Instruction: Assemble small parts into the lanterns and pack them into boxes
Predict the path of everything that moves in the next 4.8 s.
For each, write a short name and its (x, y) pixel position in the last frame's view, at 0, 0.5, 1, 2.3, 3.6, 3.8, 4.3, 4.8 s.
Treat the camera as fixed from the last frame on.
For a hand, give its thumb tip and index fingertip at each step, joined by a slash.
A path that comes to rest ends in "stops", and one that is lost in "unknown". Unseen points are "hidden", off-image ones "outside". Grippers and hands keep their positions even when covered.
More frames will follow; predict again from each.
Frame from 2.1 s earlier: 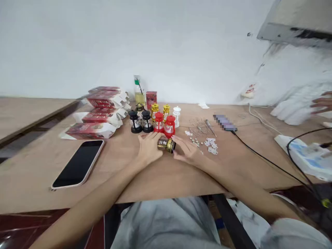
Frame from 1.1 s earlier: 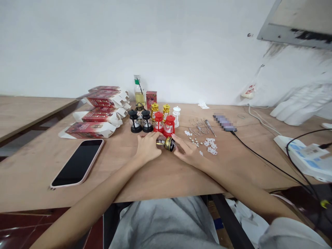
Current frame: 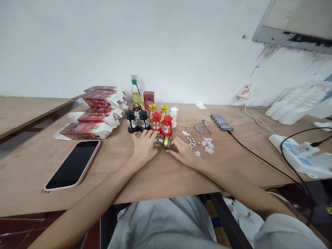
left hand: (153, 145)/(159, 135) (154, 147)/(160, 137) (154, 147)/(158, 136) (166, 145)/(160, 133) (167, 148)/(165, 136) (166, 148)/(167, 138) (161, 149)/(167, 140) (163, 150)/(164, 139)
right hand: (167, 150)/(169, 149) (172, 149)/(169, 151) (188, 146)/(183, 144) (204, 144)/(203, 141) (168, 147)/(167, 137) (173, 142)/(170, 134) (174, 145)/(168, 137) (175, 145)/(169, 137)

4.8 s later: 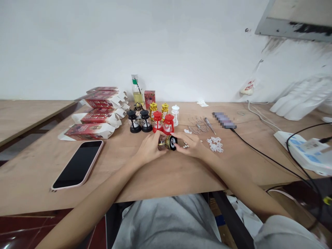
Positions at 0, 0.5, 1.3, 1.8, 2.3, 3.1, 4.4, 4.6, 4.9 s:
bronze and gold mini lantern: (168, 142) (167, 143) (167, 142) (169, 140) (163, 136) hidden (171, 116) stops
left hand: (165, 149)/(166, 138) (166, 148)/(168, 138) (166, 148)/(167, 136) (162, 139)/(168, 135) (156, 133)/(162, 128) (184, 123)/(185, 125) (177, 135)/(179, 129) (176, 145)/(181, 141) (178, 153)/(182, 146)
right hand: (177, 144)/(170, 135) (176, 143)/(171, 136) (178, 140)/(172, 134) (178, 138)/(172, 136) (169, 152)/(170, 142) (185, 138)/(185, 136) (163, 96)/(164, 86) (149, 97)/(152, 88) (143, 93)/(152, 94)

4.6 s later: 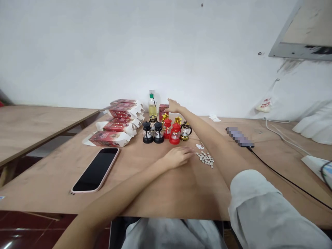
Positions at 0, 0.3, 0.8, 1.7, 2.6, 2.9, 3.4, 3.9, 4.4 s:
red printed cardboard box: (163, 111) (162, 111) (195, 112) (162, 143) (168, 144) (169, 144) (167, 143) (146, 133) (150, 134)
white mini lantern: hidden hidden hidden hidden hidden hidden hidden (192, 143) (191, 151)
left hand: (188, 160)/(194, 156) (191, 169)/(196, 161) (194, 175)/(196, 154) (158, 136)/(164, 136) (167, 141)/(165, 137) (170, 144)/(166, 138) (169, 145)/(163, 136) (145, 129)/(141, 123) (151, 132)/(147, 123)
right hand: (165, 110)/(168, 102) (160, 106)/(167, 107) (204, 121)/(213, 106) (191, 151)/(184, 144) (183, 154)/(183, 160) (185, 153)/(178, 149) unknown

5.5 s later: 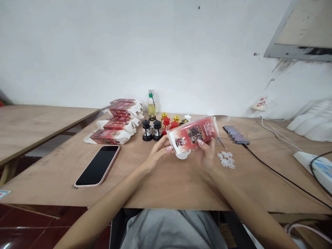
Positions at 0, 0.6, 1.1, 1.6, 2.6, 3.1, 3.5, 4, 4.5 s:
red printed cardboard box: (193, 135) (193, 138) (194, 133) (194, 134) (183, 135) (157, 187) (151, 192) (110, 113) (118, 116)
left hand: (173, 148)/(177, 137) (175, 154)/(174, 134) (172, 150)/(171, 133) (175, 152)/(173, 134) (164, 182)/(183, 178) (156, 229)/(179, 186) (147, 205)/(167, 180) (118, 121)/(123, 110) (121, 118)/(124, 109)
right hand: (198, 139)/(203, 129) (188, 143)/(198, 128) (198, 136)/(199, 126) (196, 138)/(196, 127) (192, 143)/(183, 142) (169, 176)/(163, 175) (163, 173)/(157, 184) (164, 167)/(154, 178) (164, 177)/(155, 181)

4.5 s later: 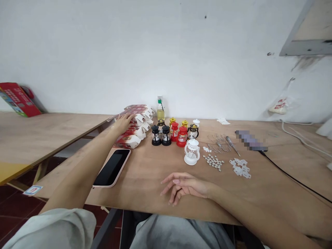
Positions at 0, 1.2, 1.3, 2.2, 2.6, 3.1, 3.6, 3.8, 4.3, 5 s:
white mini lantern: (192, 152) (190, 151) (191, 151) (188, 155) (189, 154) (191, 153) (189, 157) (189, 162) (189, 160) (257, 136)
left hand: (133, 123)/(136, 115) (187, 162)/(179, 163) (186, 161)/(177, 163) (184, 158)/(172, 166) (185, 159)/(175, 166) (187, 168)/(179, 171) (180, 157)/(167, 161) (183, 155)/(168, 161) (184, 159)/(170, 166) (219, 137)/(215, 137)
right hand: (173, 182)/(164, 185) (187, 161)/(190, 149) (191, 160)/(192, 148) (190, 163)/(188, 152) (189, 163)/(189, 152) (187, 163)/(190, 153) (189, 160)/(189, 152) (190, 162)/(187, 156) (190, 162)/(187, 153) (244, 141)/(257, 138)

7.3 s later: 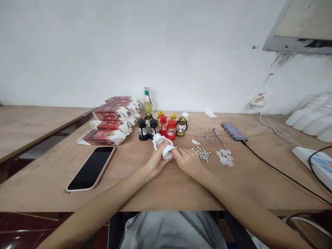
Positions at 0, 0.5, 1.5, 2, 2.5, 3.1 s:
white mini lantern: (163, 146) (166, 146) (166, 143) (175, 149) (184, 150) (183, 150)
left hand: (168, 141)/(169, 144) (170, 143)/(173, 146) (170, 144)/(171, 144) (184, 164)/(174, 152) (184, 159)/(179, 147) (184, 157)/(180, 146)
right hand: (173, 152)/(174, 154) (177, 150)/(175, 151) (194, 138)/(195, 140) (175, 146)/(179, 139) (184, 139)/(182, 141) (183, 139)/(185, 135)

